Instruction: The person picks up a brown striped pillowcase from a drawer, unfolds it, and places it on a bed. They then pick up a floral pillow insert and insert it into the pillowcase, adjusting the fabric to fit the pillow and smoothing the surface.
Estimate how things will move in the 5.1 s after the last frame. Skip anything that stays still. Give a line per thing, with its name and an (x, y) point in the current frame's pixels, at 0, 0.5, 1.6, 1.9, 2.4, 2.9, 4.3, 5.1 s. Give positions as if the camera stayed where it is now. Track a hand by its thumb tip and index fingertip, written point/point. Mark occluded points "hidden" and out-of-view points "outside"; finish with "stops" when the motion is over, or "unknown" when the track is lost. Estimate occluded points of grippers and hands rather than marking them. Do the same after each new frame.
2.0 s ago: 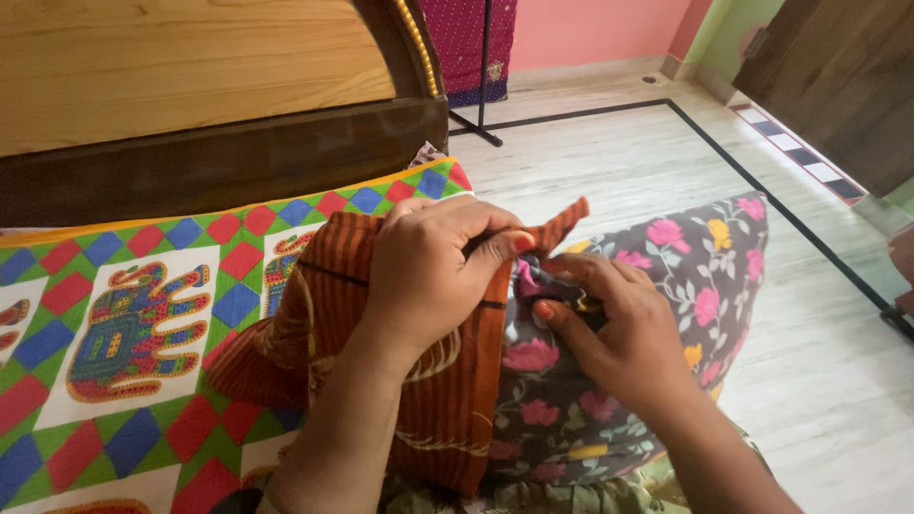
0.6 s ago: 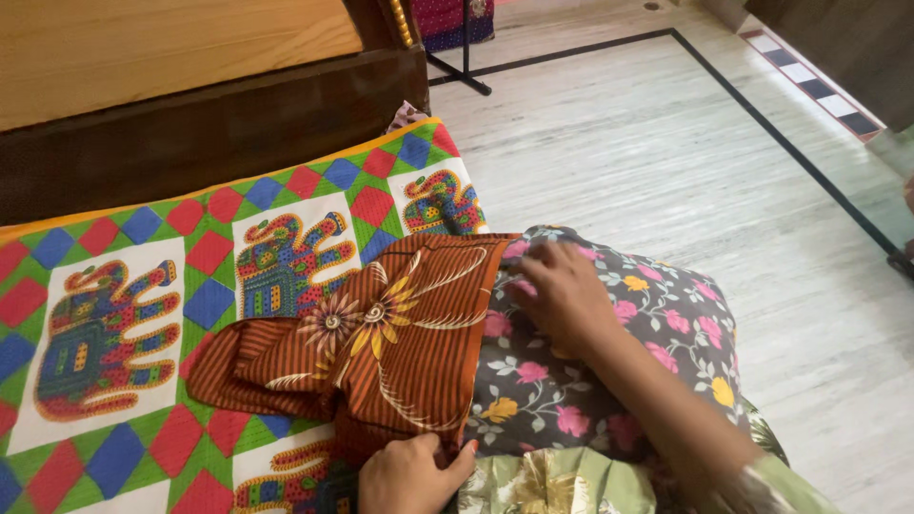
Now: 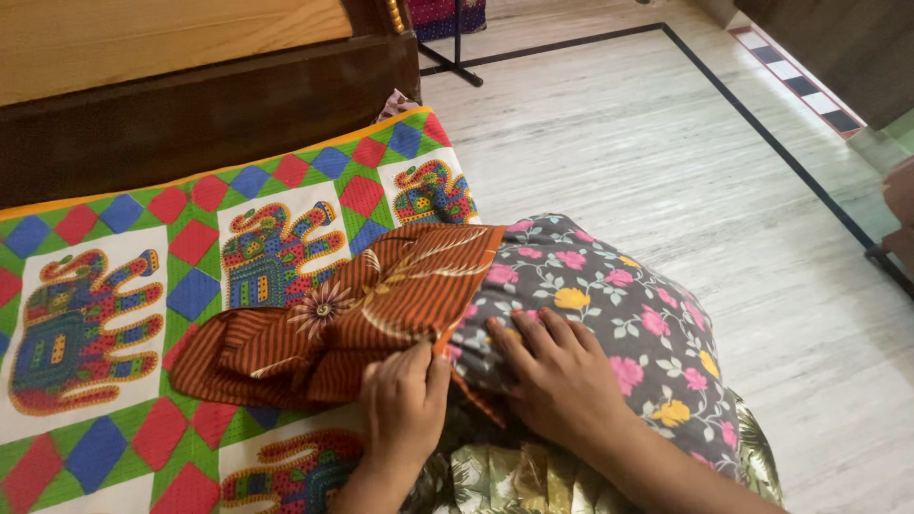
brown striped pillowcase: (364, 311) (362, 322) (424, 175) (376, 260) (366, 363) (323, 331) (328, 322) (288, 320)
grey floral pillow: (593, 328) (605, 329) (632, 411) (616, 379) (564, 344) (562, 345) (524, 361) (527, 360)
left hand: (443, 352)/(434, 366) (472, 387)/(440, 413) (591, 286)/(574, 280) (557, 340)/(528, 344) (417, 252)/(400, 246) (448, 258)/(430, 251) (461, 262)/(455, 251) (388, 201)/(386, 203)
right hand: (513, 388)/(496, 321) (503, 373)/(495, 314) (560, 261)/(569, 251) (514, 295)/(535, 280) (430, 450)/(426, 426) (429, 468)/(416, 423) (467, 271)/(508, 261) (422, 280)/(455, 235)

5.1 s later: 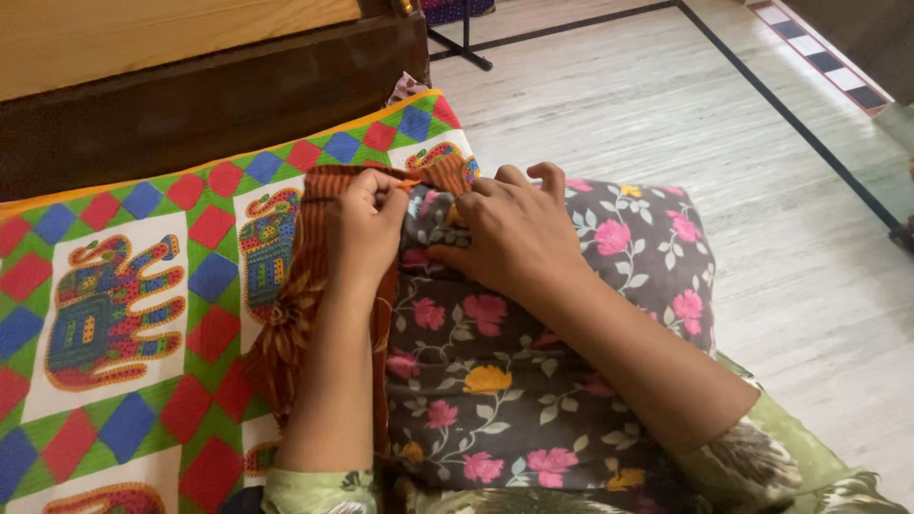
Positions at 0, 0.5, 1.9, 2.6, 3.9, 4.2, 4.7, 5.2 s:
brown striped pillowcase: (307, 307) (327, 293) (318, 285) (360, 284) (389, 293) (381, 292) (384, 290) (364, 313)
grey floral pillow: (543, 336) (555, 351) (564, 328) (535, 357) (541, 356) (550, 361) (573, 315) (566, 326)
left hand: (401, 188)/(399, 190) (447, 265)/(451, 266) (492, 214)/(476, 201) (405, 359)/(383, 356) (436, 410)/(413, 416) (422, 409)/(410, 416) (416, 406)/(414, 405) (464, 430)/(447, 433)
right hand: (437, 260)/(469, 217) (477, 281)/(496, 257) (437, 268)/(443, 238) (502, 252)/(511, 238) (524, 222)/(537, 205) (464, 288)/(447, 282) (438, 382)/(447, 375) (442, 360)/(443, 353)

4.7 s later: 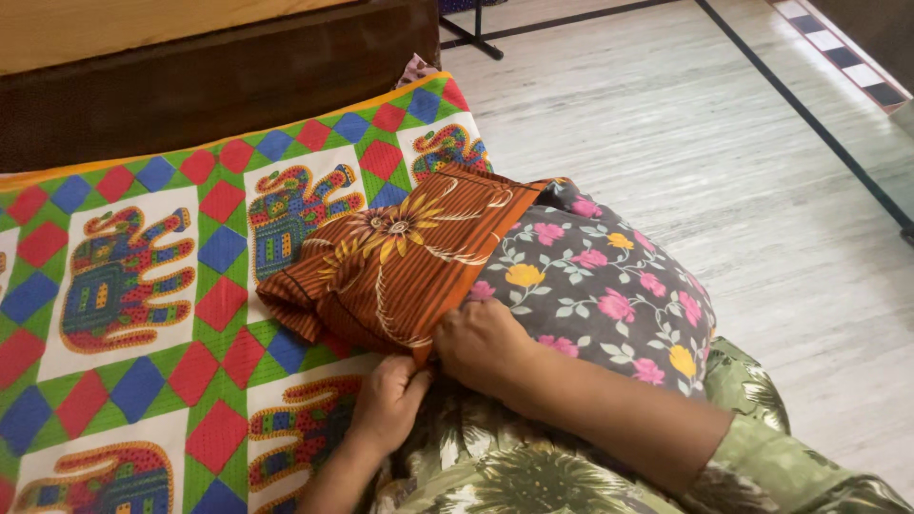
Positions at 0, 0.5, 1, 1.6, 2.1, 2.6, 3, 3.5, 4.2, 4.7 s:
brown striped pillowcase: (400, 260) (381, 278) (389, 283) (406, 269) (436, 275) (352, 224) (394, 184) (462, 199) (464, 224) (465, 226)
grey floral pillow: (586, 293) (580, 300) (583, 331) (564, 341) (574, 324) (613, 286) (647, 307) (636, 314) (593, 327) (605, 299)
left hand: (426, 371)/(424, 371) (474, 393)/(457, 396) (476, 414)/(459, 415) (485, 389)/(446, 387) (527, 176)/(518, 140) (537, 109)/(512, 116) (719, 173)/(689, 175) (676, 234)/(661, 222) (485, 370)/(438, 388) (496, 357)/(489, 339)
right hand: (450, 350)/(458, 344) (456, 326)/(457, 319) (461, 339)/(453, 338) (532, 226)/(567, 224) (519, 224)/(539, 208) (494, 237)/(507, 224) (552, 212)/(570, 183) (549, 205)/(562, 196) (536, 253)/(542, 236) (515, 363)/(499, 285)

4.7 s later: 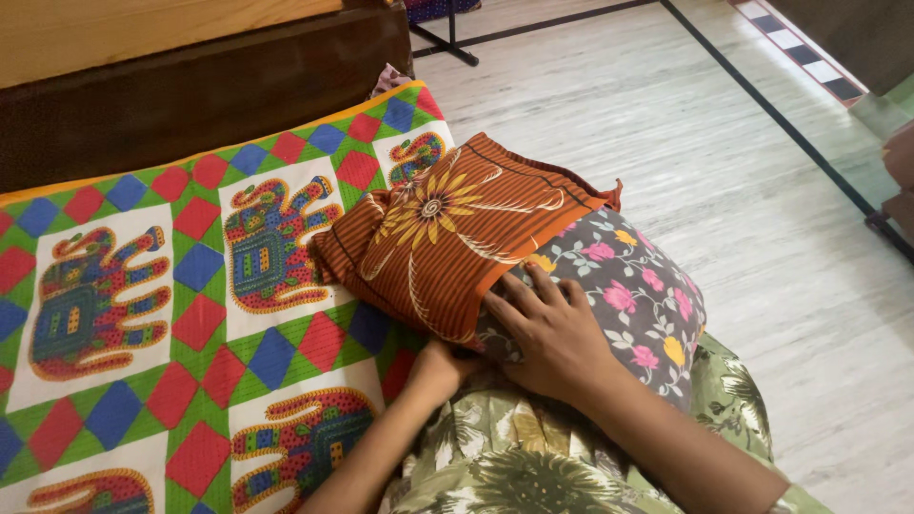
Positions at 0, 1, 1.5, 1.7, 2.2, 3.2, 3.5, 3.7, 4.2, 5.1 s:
brown striped pillowcase: (450, 231) (432, 157) (460, 208) (456, 219) (473, 236) (430, 216) (426, 217) (435, 207) (466, 205) (513, 222)
grey floral pillow: (593, 300) (594, 311) (623, 342) (608, 341) (593, 353) (605, 327) (601, 329) (604, 333) (639, 390) (579, 355)
left hand: (488, 361)/(480, 343) (547, 180)/(536, 196) (585, 319)/(564, 321) (502, 336)/(486, 337) (486, 374)/(468, 377) (588, 171)/(573, 176) (593, 136)/(584, 143) (599, 129)/(588, 134) (747, 277)/(727, 272) (452, 336)/(434, 306)
right hand: (507, 368)/(486, 290) (578, 238)/(680, 141) (592, 243)/(644, 168) (503, 289)/(510, 221) (633, 233)/(630, 242) (600, 248)/(647, 192) (589, 240)/(625, 185) (593, 238)/(606, 194) (659, 240)/(676, 239) (675, 278)/(701, 252)

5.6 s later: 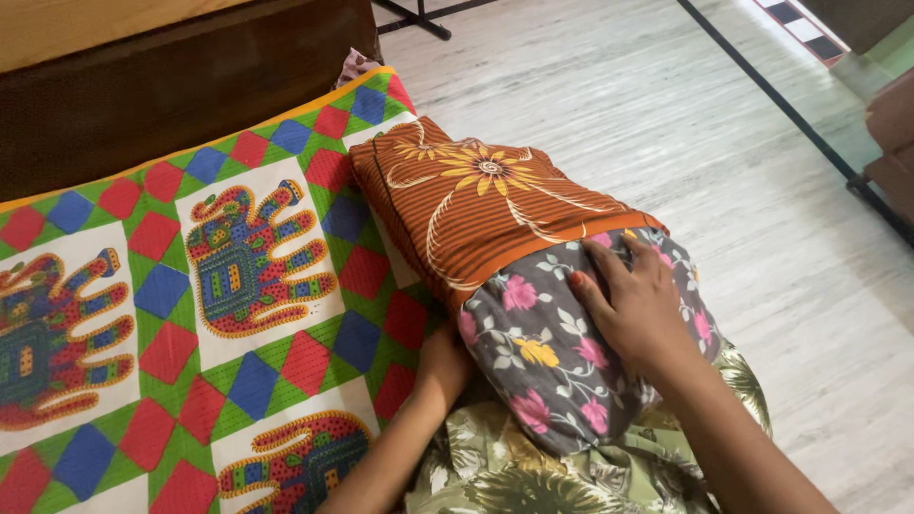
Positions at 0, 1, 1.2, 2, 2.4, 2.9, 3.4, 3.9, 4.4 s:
brown striped pillowcase: (478, 200) (470, 200) (470, 192) (477, 192) (484, 196) (485, 173) (364, 52) (293, 53) (267, 44)
grey floral pillow: (571, 328) (601, 305) (602, 297) (589, 313) (592, 323) (595, 291) outside outside outside
left hand: (476, 317)/(476, 315) (490, 340)/(482, 340) (480, 344)/(482, 342) (469, 341)/(467, 346) (469, 337)/(467, 337) (440, 319)/(448, 327) outside outside unknown
right hand: (570, 281)/(588, 242) (493, 268)/(503, 258) (483, 274)/(486, 273) (652, 229)/(643, 220) (659, 240)/(638, 253) (663, 182)/(635, 212) outside outside outside

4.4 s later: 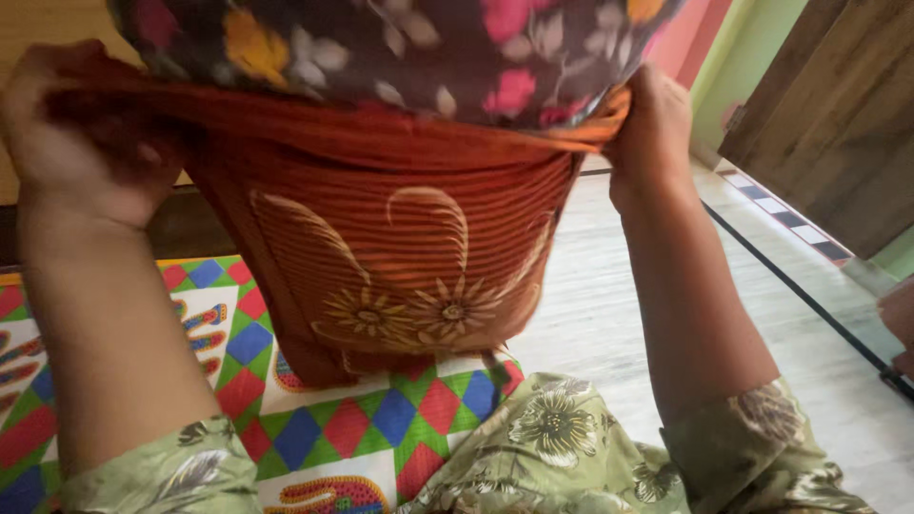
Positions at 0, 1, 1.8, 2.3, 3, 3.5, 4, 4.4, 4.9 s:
brown striped pillowcase: (393, 243) (401, 235) (431, 361) (455, 331) (443, 287) (467, 311) (497, 343) (501, 346) (513, 349)
grey floral pillow: (393, 54) (462, 53) (607, 331) (620, 408) (593, 495) (562, 511) (586, 469) (599, 478) (617, 474)
left hand: (66, 65)/(104, 75) (31, 27)/(90, 57) (380, 200)/(390, 218) (557, 245)/(558, 264) (578, 332)/(592, 344) (712, 357)/(664, 378) (477, 495)/(460, 471) (556, 503)/(505, 496) (514, 442)/(511, 463)
right hand: (637, 59)/(620, 75) (663, 24)/(641, 49) (736, 414)/(708, 401) (632, 383)/(606, 278) (537, 371)/(535, 294) (541, 331)/(550, 291) (608, 327)/(612, 308) (677, 382)/(695, 368) outside/(517, 479)

